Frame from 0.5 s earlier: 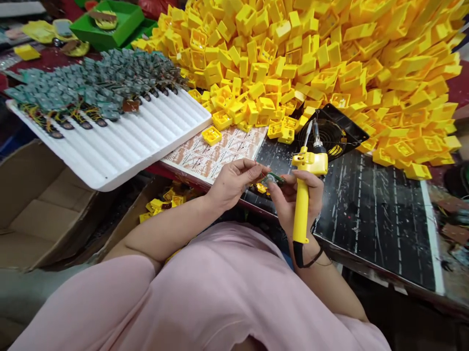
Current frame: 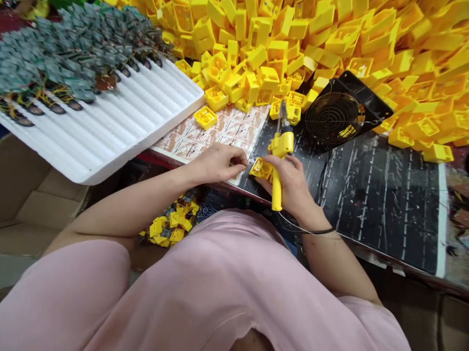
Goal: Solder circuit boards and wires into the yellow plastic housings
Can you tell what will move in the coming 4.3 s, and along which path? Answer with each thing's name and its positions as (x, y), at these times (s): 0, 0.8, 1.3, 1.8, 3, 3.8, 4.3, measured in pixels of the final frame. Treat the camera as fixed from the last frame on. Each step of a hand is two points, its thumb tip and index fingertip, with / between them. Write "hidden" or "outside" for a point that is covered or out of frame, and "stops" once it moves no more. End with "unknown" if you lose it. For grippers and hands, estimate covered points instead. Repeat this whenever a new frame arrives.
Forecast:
yellow soldering iron: (279, 159) (338, 215) (310, 223) (312, 223) (330, 216) (307, 214) (315, 218)
right hand: (258, 179)/(263, 160) (324, 209)/(345, 189) (290, 217)/(301, 218) (292, 219)/(302, 221) (304, 210)/(323, 197) (288, 207)/(300, 208) (295, 210)/(306, 212)

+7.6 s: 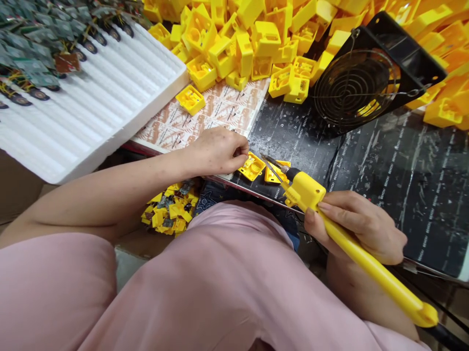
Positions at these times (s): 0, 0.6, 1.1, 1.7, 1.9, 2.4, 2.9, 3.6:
yellow soldering iron: (328, 221) (326, 215) (327, 226) (304, 228) (301, 230) (301, 230) (353, 217) (305, 164)
left hand: (240, 156)/(239, 158) (246, 155)/(245, 154) (238, 161)/(236, 165) (234, 164)/(232, 167) (234, 163)/(231, 167) (235, 163)/(230, 166) (234, 162)/(230, 166) (244, 179)/(261, 150)
right hand: (300, 207)/(314, 214) (303, 199)/(329, 181) (303, 215)/(322, 196) (284, 219)/(291, 223) (285, 223)/(289, 227) (284, 224)/(290, 228) (318, 227)/(356, 179) (278, 179)/(283, 166)

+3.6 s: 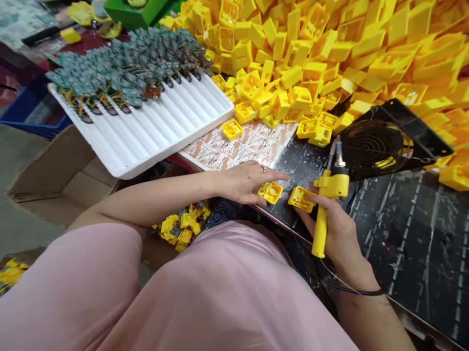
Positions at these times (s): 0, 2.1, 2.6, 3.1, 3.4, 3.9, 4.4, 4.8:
yellow soldering iron: (326, 200) outside outside (460, 262) (304, 161) (303, 161) (333, 190) (377, 231)
yellow plastic housing: (302, 199) (303, 187) stops
yellow plastic housing: (232, 130) (232, 130) (232, 130) (232, 130) (287, 169) (282, 167) (277, 178) (277, 178)
small green circuit board with wires: hidden hidden hidden (239, 97) (254, 162) (253, 163) (253, 163) (253, 170)
right hand: (297, 209)/(305, 198) outside outside (340, 209)/(352, 192) (280, 175)/(284, 161) (278, 175)/(282, 159) unknown

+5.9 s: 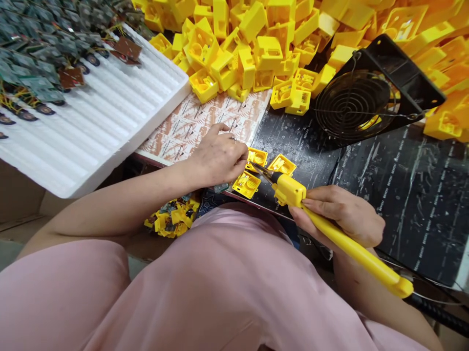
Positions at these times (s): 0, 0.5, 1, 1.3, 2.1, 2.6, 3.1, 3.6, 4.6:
yellow soldering iron: (314, 214) (318, 217) (342, 221) (328, 215) (319, 216) (323, 217) (328, 217) (335, 213) (314, 210)
left hand: (243, 156)/(239, 161) (243, 158)/(239, 163) (243, 159)/(240, 163) (243, 159)/(239, 163) (243, 160)/(239, 163) (243, 158)/(238, 161) (243, 158)/(241, 160) (242, 153)/(242, 152) (244, 151)/(243, 152)
right hand: (289, 202)/(300, 209) (294, 208)/(305, 213) (305, 204)/(320, 209) (303, 202)/(327, 185) (294, 207)/(303, 213) (298, 204)/(305, 211) (303, 201)/(333, 183) (310, 199)/(332, 191) (294, 198)/(305, 204)

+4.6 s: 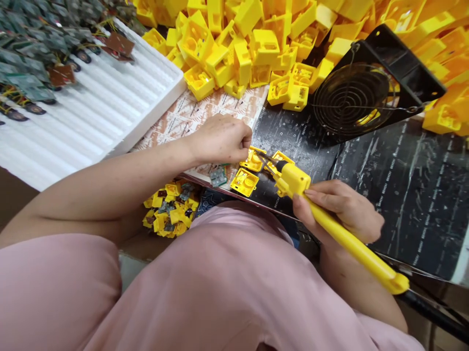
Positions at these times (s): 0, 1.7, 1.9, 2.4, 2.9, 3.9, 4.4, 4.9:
yellow soldering iron: (314, 207) (326, 188) (307, 164) (304, 167) (303, 177) (272, 168) (283, 152) (287, 148)
yellow plastic housing: (281, 162) (281, 162) (279, 166) (272, 172) (269, 176) (258, 173) (272, 181) (272, 181)
yellow plastic housing: (199, 82) (199, 82) (205, 78) (243, 161) (253, 167) stops
small green circuit board with wires: hidden hidden hidden hidden hidden (182, 68) (248, 159) (249, 154)
small green circuit board with wires: hidden hidden hidden hidden hidden (162, 42) (221, 122) (149, 79)
left hand: (242, 149)/(241, 150) (204, 176)/(208, 149) (206, 73)/(200, 62) (231, 171)/(257, 146) (195, 102)/(201, 108) (187, 62)/(178, 51) (231, 133)/(241, 131) (190, 121)/(201, 123)
right hand: (293, 195)/(304, 201) (296, 186)/(296, 174) (274, 178)/(286, 156) (270, 187)/(281, 161) (271, 189)/(283, 163) (255, 174)/(253, 158) (252, 162)/(266, 145) (251, 162)/(270, 143)

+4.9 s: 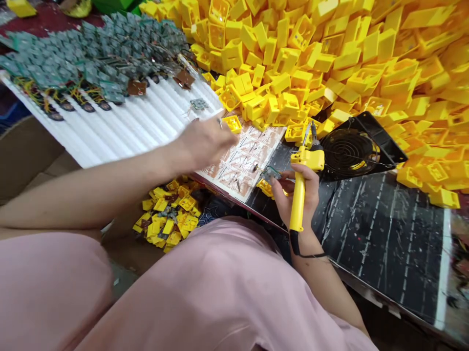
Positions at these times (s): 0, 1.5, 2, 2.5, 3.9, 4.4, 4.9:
yellow soldering iron: (302, 175) hidden (326, 237) (315, 236) (334, 228) hidden hidden
small green circuit board with wires: (270, 175) (249, 175) hidden hidden hidden (243, 191) hidden
left hand: (229, 142)/(233, 144) (257, 177)/(258, 179) (260, 176)/(257, 177) (259, 176)/(256, 176) (258, 179)/(254, 180) (257, 178)/(258, 176) (260, 180)/(261, 173)

